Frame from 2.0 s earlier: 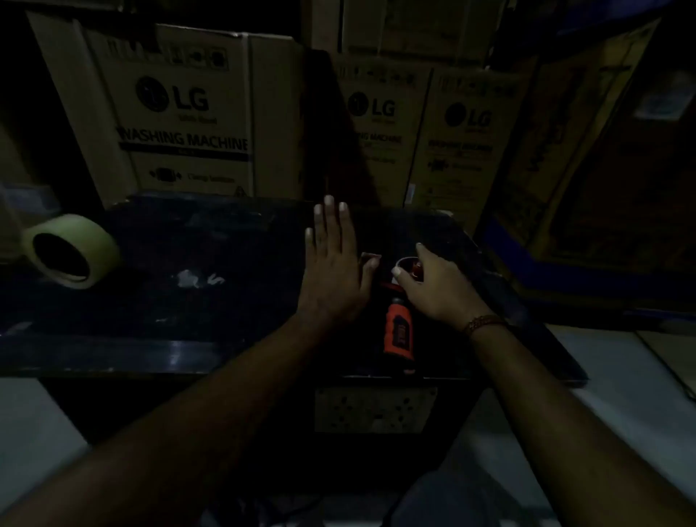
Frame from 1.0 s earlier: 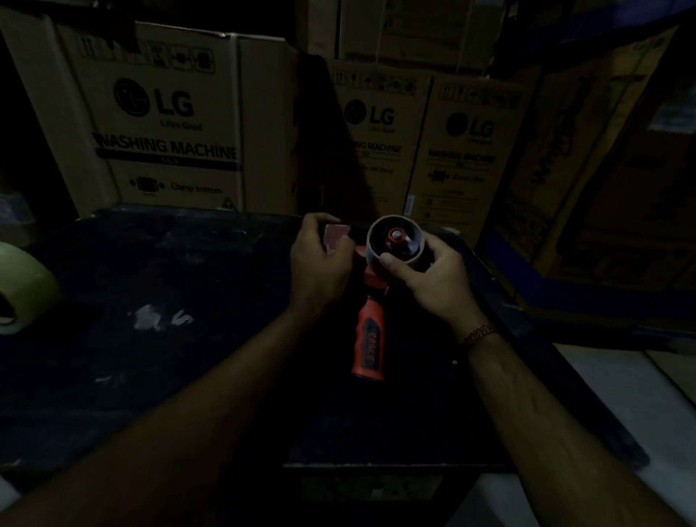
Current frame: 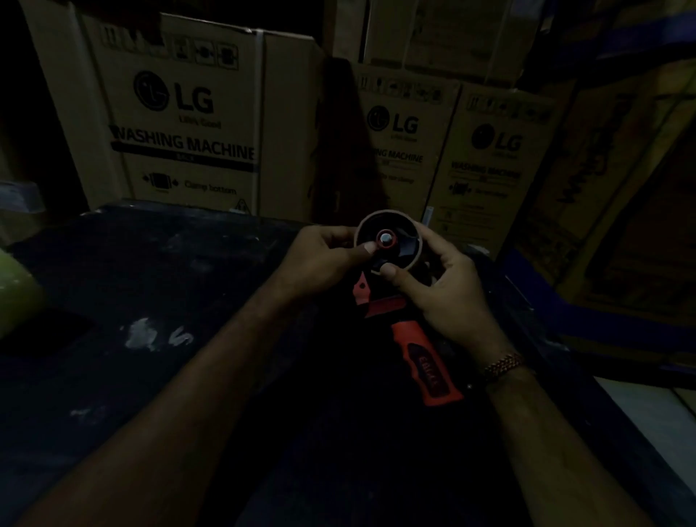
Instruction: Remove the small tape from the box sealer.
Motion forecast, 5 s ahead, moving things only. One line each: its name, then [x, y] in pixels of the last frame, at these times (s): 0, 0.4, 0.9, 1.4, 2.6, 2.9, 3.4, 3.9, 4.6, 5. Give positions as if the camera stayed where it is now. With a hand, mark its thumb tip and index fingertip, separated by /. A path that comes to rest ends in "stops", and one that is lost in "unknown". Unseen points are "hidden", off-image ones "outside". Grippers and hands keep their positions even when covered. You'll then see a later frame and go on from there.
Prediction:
red and black box sealer: [386, 302] [398, 306] [405, 312] [404, 314] [403, 316] [405, 318] [409, 320] [409, 323] [403, 326] [400, 335]
small white tape roll: [388, 241] [394, 245] [398, 251] [400, 252] [398, 253] [403, 253] [406, 255] [406, 256] [395, 276] [400, 279]
left hand: [368, 249]/[372, 238] [380, 254]/[382, 240] [383, 261]/[385, 246] [386, 261]/[380, 242] [386, 261]/[392, 235] [390, 262]/[395, 232] [392, 263]/[397, 233] [394, 262]/[396, 232] [380, 281]/[385, 267] [396, 270]/[393, 282]
right hand: [382, 262]/[404, 217] [411, 243]/[411, 220] [415, 252]/[418, 229] [419, 250]/[426, 225] [428, 245]/[423, 229] [428, 253]/[429, 229] [431, 251]/[435, 228] [424, 257]/[431, 228] [415, 266]/[413, 244] [420, 259]/[413, 263]

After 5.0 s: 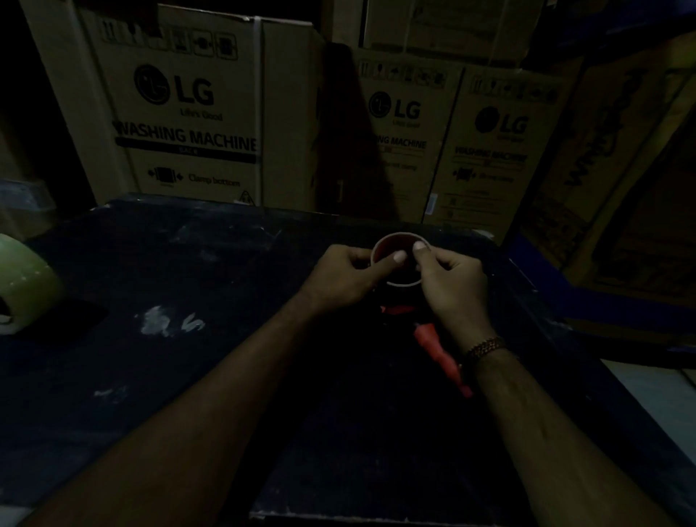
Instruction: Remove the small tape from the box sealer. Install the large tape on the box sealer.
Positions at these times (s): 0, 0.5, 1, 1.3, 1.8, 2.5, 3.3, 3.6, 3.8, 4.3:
red and black box sealer: [401, 310] [412, 311] [401, 311] [381, 352] outside stops
small white tape roll: [401, 260] [440, 259] [453, 293] [443, 318] [422, 367] stops
large yellowish tape roll: [20, 284] [20, 284] [20, 284] [20, 284] [20, 284] [18, 275] [157, 293] [235, 302] [253, 312] [280, 315]
left hand: [398, 254]/[397, 266] [384, 256]/[392, 272] [373, 251]/[378, 275] [347, 270]/[365, 275] [315, 296]/[319, 291] [48, 281]/outside [102, 268]/[123, 282] [124, 257]/[203, 292] [143, 269]/[227, 301] [195, 324]/[182, 280]
right hand: [422, 242]/[415, 246] [462, 235]/[448, 259] [465, 267]/[476, 285] [438, 280]/[446, 310] [400, 253]/[407, 285] [204, 305]/[221, 306] [207, 318]/[204, 298] [207, 358]/[199, 295] [231, 361]/[223, 309] [273, 319]/[263, 291]

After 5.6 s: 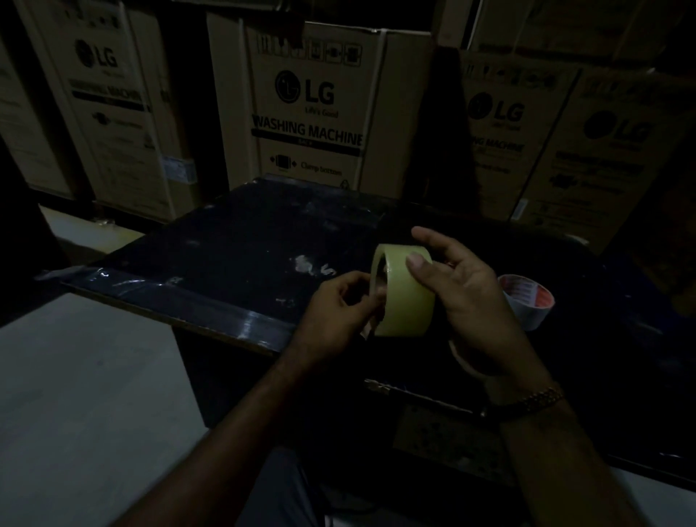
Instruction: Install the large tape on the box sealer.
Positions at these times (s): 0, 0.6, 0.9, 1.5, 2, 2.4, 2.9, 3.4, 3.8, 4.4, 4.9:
large yellowish tape roll: [401, 290] [410, 272] [403, 278] [397, 294] [372, 297] [387, 305] [389, 306] [394, 302] [394, 309] [392, 307] [386, 310]
left hand: [388, 290]/[392, 283] [396, 287]/[398, 278] [384, 298]/[387, 290] [357, 256]/[372, 257] [364, 288]/[363, 256] [373, 288]/[368, 248] [367, 284]/[366, 254] [368, 301]/[370, 260] [385, 293]/[384, 262] [360, 262]/[386, 269] [342, 248]/[378, 278]
right hand: [411, 258]/[415, 230] [428, 259]/[434, 228] [421, 260]/[431, 237] [413, 285]/[404, 274] [391, 318]/[383, 294] [392, 296]/[381, 288] [395, 311]/[385, 292] [396, 315]/[390, 288] [404, 315]/[388, 290] [407, 320]/[397, 292] [389, 313]/[382, 268]

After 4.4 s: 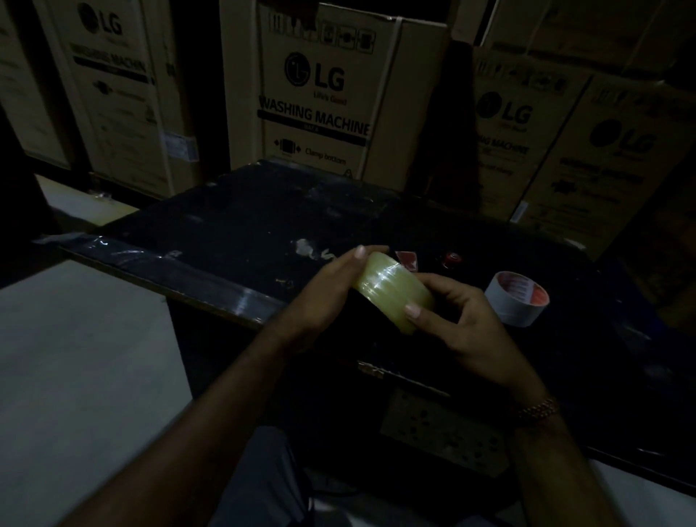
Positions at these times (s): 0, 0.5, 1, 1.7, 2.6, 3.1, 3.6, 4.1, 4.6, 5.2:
large yellowish tape roll: [393, 292] [387, 295] [384, 298] [382, 298] [383, 303] [384, 304] [383, 304] [387, 305] [382, 306] [368, 314]
left hand: [363, 247]/[388, 256] [346, 232]/[380, 264] [345, 231]/[380, 263] [343, 233]/[379, 263] [350, 236]/[386, 267] [351, 235]/[389, 267] [351, 239]/[385, 270] [353, 238]/[387, 270] [340, 233]/[383, 273] [329, 235]/[369, 271]
right hand: [406, 306]/[398, 278] [390, 298]/[386, 253] [387, 284]/[387, 271] [393, 287]/[384, 269] [384, 292]/[390, 283] [392, 294]/[386, 274] [382, 295]/[387, 277] [391, 297]/[380, 272] [382, 279]/[384, 275] [387, 268]/[384, 268]

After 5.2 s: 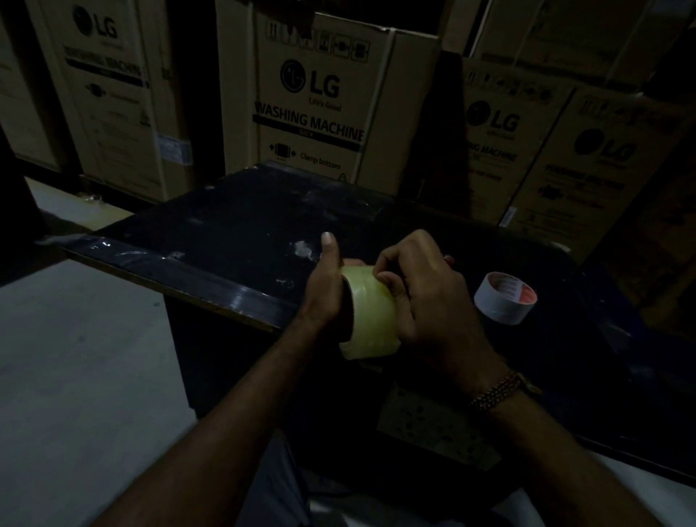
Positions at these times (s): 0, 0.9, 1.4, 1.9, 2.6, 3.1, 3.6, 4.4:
large yellowish tape roll: [368, 311] [379, 300] [370, 273] [370, 267] [388, 276] [402, 273] [435, 254] [518, 258]
left hand: [329, 236]/[367, 270] [332, 210]/[359, 251] [311, 209]/[335, 247] [309, 212]/[327, 249] [344, 217]/[364, 255] [358, 206]/[386, 256] [369, 197]/[399, 226] [439, 262]/[393, 262]
right hand: [386, 266]/[384, 267] [410, 267]/[401, 243] [452, 259]/[443, 241] [467, 251]/[458, 236] [499, 212]/[507, 185] [411, 277]/[424, 242] [461, 265]/[478, 236] [546, 268]/[545, 262]

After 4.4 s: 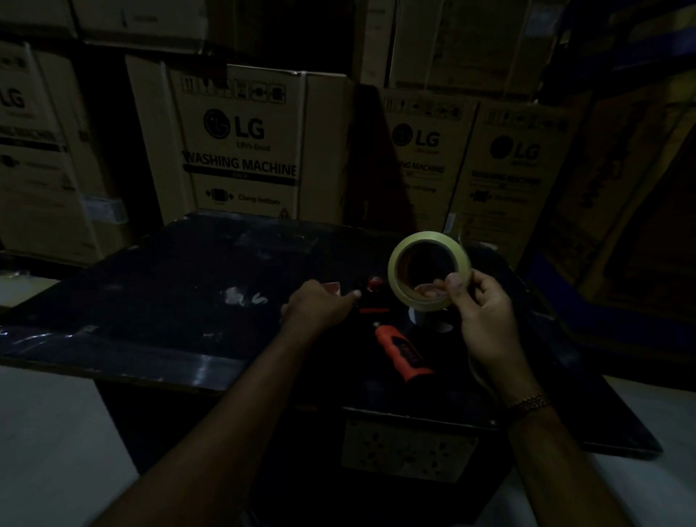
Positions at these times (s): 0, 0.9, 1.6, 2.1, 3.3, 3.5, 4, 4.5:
red and black box sealer: [373, 311] [387, 295] [391, 299] [396, 290] [394, 288] [392, 291] stops
large yellowish tape roll: [428, 271] [427, 257] [438, 260] [434, 259] [438, 284] stops
left hand: [363, 286]/[324, 293] [381, 251]/[369, 224] [398, 261]/[343, 227] [414, 266]/[371, 262] [419, 311]/[329, 237] [418, 315]/[333, 236] [402, 287]/[339, 243] [351, 254]/[361, 254]
right hand: [451, 276]/[454, 269] [458, 239]/[438, 248] [472, 240]/[447, 238] [468, 251]/[449, 253] [464, 255]/[435, 251] [458, 259]/[432, 256] [452, 260]/[430, 267] [427, 286]/[434, 272]

